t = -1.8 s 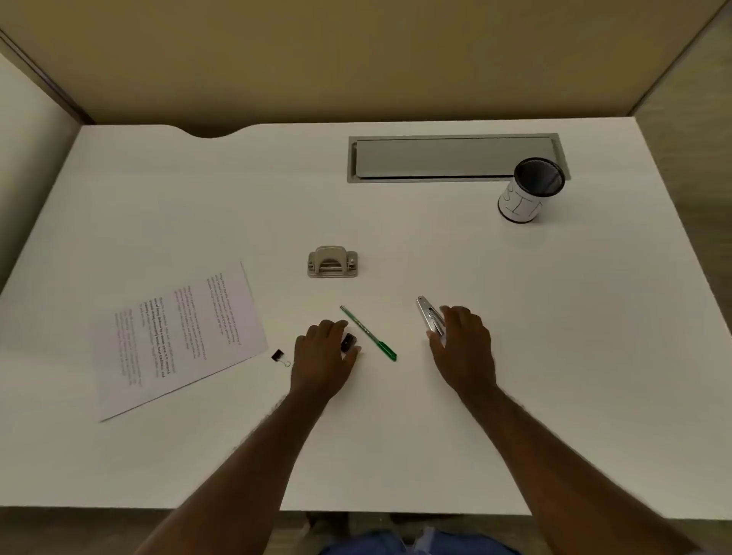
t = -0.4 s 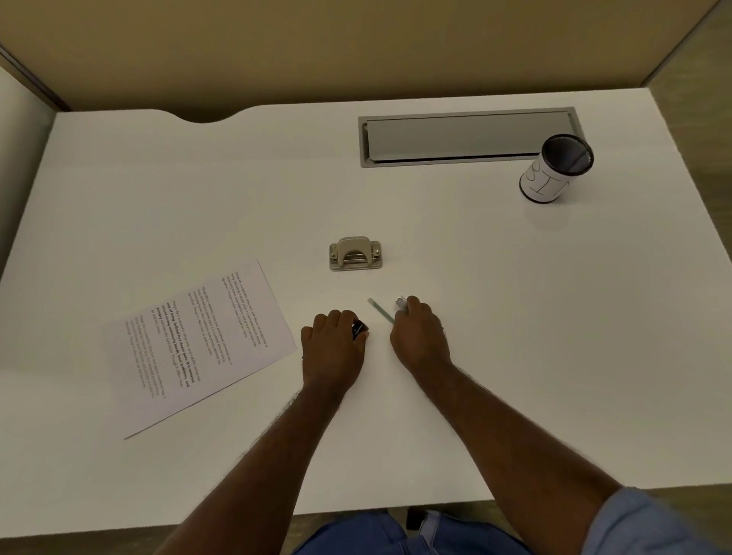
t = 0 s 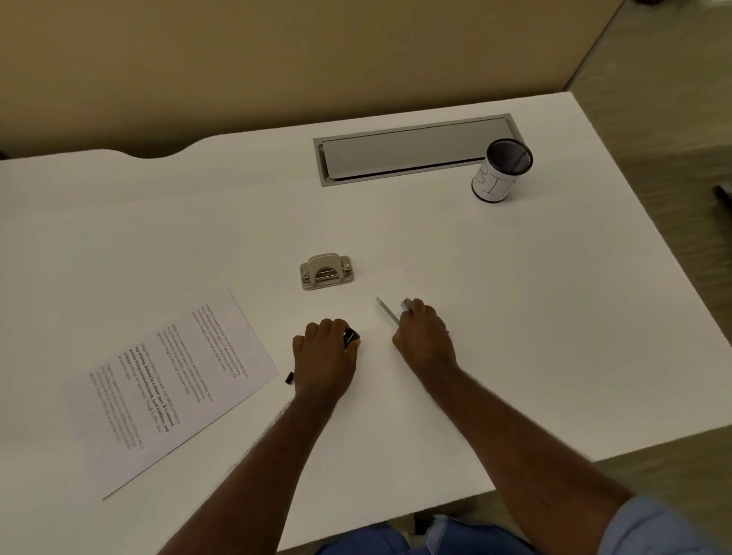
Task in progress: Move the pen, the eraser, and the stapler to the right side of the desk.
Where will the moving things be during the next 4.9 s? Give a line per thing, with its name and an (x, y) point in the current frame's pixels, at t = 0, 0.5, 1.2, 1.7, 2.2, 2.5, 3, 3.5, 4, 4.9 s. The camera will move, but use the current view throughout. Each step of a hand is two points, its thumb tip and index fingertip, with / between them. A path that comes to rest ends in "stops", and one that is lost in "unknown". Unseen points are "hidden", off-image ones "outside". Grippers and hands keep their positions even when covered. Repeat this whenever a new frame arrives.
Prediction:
green pen: (398, 322) (527, 293) (600, 262) (605, 262) (600, 260) stops
small black eraser: (350, 336) (451, 306) (559, 271) (587, 259) stops
silver stapler: (408, 307) (539, 284) (603, 253) (608, 262) (614, 262) stops
black binder clip: (291, 378) (291, 378) (291, 378) (291, 378) (291, 378) (291, 378) (291, 378) (296, 378) (395, 330) hidden
black binder clip: hidden (327, 376) (327, 376) (327, 376) (327, 376) (326, 376) (325, 376) (337, 354) (406, 341) hidden
left hand: (353, 335)/(346, 330) (463, 303)/(455, 299) (571, 269)/(561, 265) (593, 272)/(586, 252) (486, 309)/(473, 282) (385, 359)/(374, 333) (288, 393)/(281, 367) (290, 376)/(288, 367) (415, 335)/(411, 321) (531, 307)/(506, 262)
right hand: (406, 344)/(404, 353) (552, 305)/(543, 306) (621, 270)/(616, 268) (616, 264)/(634, 245) (524, 298)/(521, 272) (433, 336)/(425, 305) (331, 383)/(322, 363) (339, 358)/(336, 354) (409, 311)/(388, 323) (616, 276)/(604, 260)

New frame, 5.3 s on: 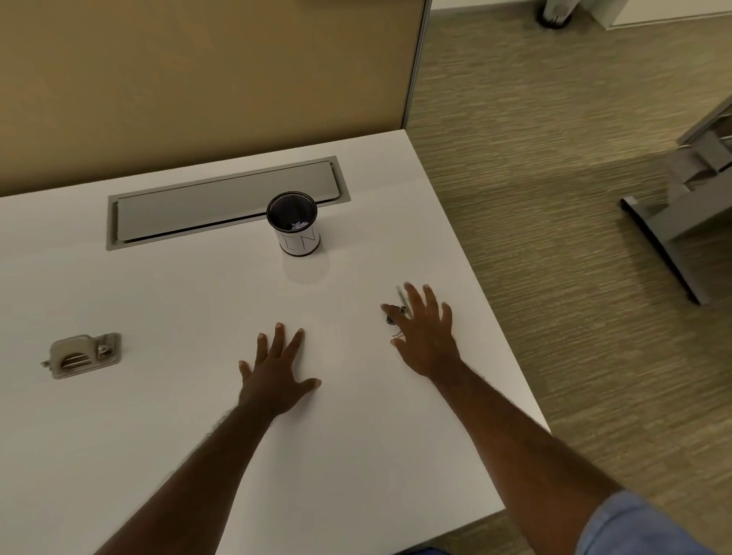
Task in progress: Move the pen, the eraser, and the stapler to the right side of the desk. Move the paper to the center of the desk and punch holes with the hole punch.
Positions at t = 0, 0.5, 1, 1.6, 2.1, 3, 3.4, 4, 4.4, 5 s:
green pen: (404, 300) (424, 289) (415, 290) (418, 323) stops
small black eraser: (401, 309) (415, 301) (409, 304) stops
printed paper sheets: outside outside outside outside outside outside outside outside outside (19, 473)
left hand: (319, 378)/(297, 327) (319, 380)/(298, 328) (317, 382)/(297, 330) (289, 389)/(268, 338) (88, 457)/(55, 408) outside outside outside outside outside
right hand: (397, 340)/(388, 309) (416, 325)/(407, 303) (411, 327)/(400, 308) (352, 386)/(341, 349) (174, 426)/(165, 377) outside outside outside outside (13, 454)/(0, 480)

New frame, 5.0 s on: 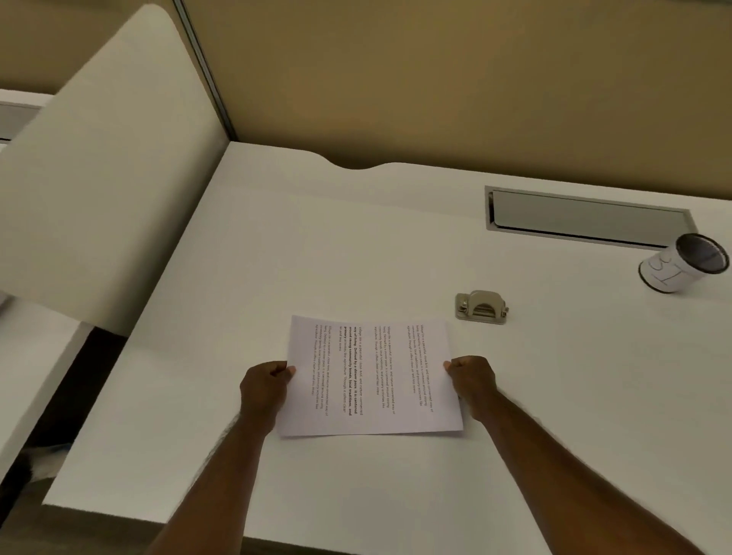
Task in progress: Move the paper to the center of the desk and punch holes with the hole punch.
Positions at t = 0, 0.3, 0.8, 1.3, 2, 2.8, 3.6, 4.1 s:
printed paper sheets: (371, 375) (397, 385) (427, 382) (451, 371) stops
left hand: (293, 370)/(298, 377) (327, 373)/(331, 377) (370, 365)/(373, 365) (399, 351)/(404, 355) (409, 344)/(403, 335) (406, 341)/(398, 334) (406, 339)/(398, 336) (447, 351)/(417, 305)
right hand: (448, 365)/(448, 381) (485, 381)/(485, 398) (530, 380)/(530, 399) (558, 371)/(554, 388) (567, 362)/(564, 361) (554, 354)/(561, 347) (470, 336)/(477, 287) (473, 314)/(479, 276)

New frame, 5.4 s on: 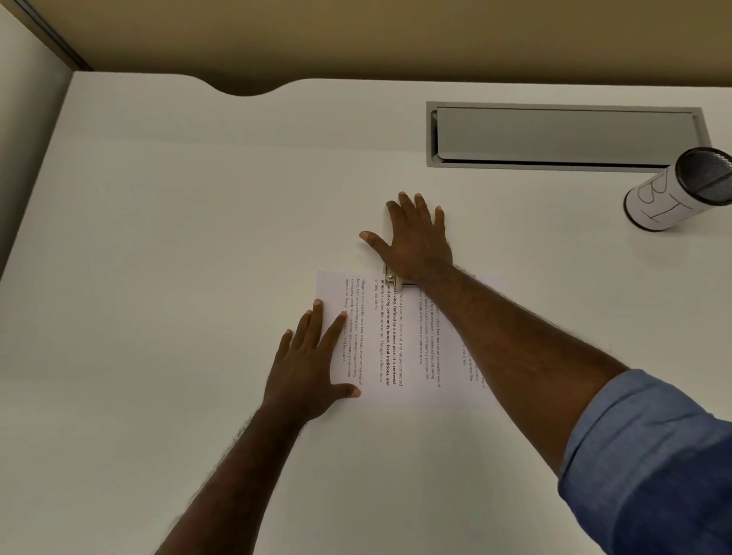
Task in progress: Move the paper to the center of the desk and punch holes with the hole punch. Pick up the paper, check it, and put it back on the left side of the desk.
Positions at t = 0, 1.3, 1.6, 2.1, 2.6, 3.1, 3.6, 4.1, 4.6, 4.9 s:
printed paper sheets: (405, 340) (413, 342) (415, 342) (418, 343) (419, 343) (423, 352) (415, 375) (402, 403) (404, 403) (420, 374)
left hand: (362, 384)/(337, 306) (362, 385)/(339, 307) (361, 386)/(338, 307) (360, 387)/(337, 309) (368, 341)/(339, 270) (367, 304)/(344, 289) (332, 341)/(325, 322) (310, 371)/(314, 355) (316, 390)/(317, 370) (326, 400)/(321, 371)
right hand: (367, 234)/(394, 203) (475, 265)/(475, 260) (444, 314)/(455, 277) (480, 310)/(497, 296) (493, 339)/(494, 346) (496, 343)/(497, 350) (494, 370)/(495, 376) (518, 391)/(498, 392) (480, 439)/(483, 419) (508, 402)/(507, 387)

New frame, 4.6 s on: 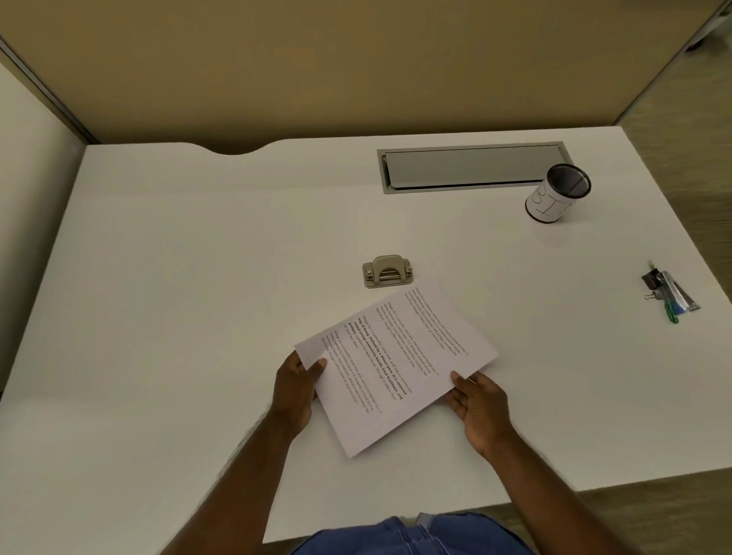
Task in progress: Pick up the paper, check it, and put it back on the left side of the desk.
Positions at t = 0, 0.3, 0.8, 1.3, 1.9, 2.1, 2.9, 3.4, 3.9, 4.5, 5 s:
printed paper sheets: (393, 359) (402, 330) (404, 302) (413, 303) (426, 298) (424, 299) (425, 250) (419, 261) (371, 281) (180, 344) (161, 344)
left hand: (324, 361)/(322, 348) (334, 363)/(326, 344) (359, 276)/(364, 265) (375, 304)/(382, 293) (387, 293)/(394, 283) (386, 298)/(395, 287) (392, 241)/(400, 225) (383, 296)/(384, 293) (325, 317)/(329, 317) (115, 369)/(117, 373) (105, 367)/(92, 369)
right hand: (453, 374)/(452, 361) (466, 338)/(463, 328) (466, 273)/(459, 258) (475, 295)/(467, 279) (488, 291)/(480, 277) (487, 295)/(478, 278) (495, 287)/(492, 292) (484, 291)/(474, 293) (436, 302)/(429, 307) (217, 356)/(224, 368) (194, 361)/(207, 366)

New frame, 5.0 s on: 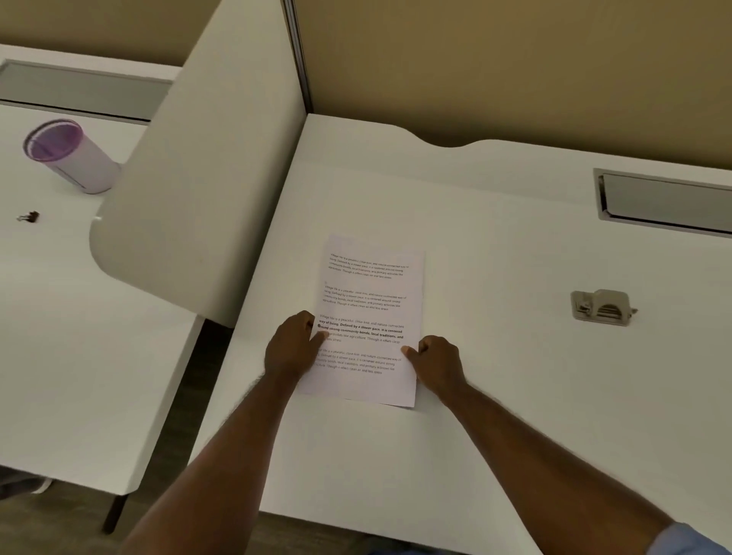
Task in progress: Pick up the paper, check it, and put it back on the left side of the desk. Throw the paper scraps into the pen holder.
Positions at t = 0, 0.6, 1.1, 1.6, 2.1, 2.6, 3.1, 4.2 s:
left hand: (325, 332)/(312, 330) (329, 325)/(309, 304) (487, 370)/(470, 331) (595, 426)/(557, 363) (644, 415)/(609, 348) (634, 425)/(587, 358) (615, 436)/(565, 368) (633, 453)/(581, 382)
right hand: (403, 349)/(425, 359) (404, 345)/(436, 335) (560, 411)/(568, 388) (665, 414)/(686, 383) (651, 416)/(653, 371) (655, 390)/(643, 359) (642, 398)/(621, 366) (662, 406)/(647, 397)

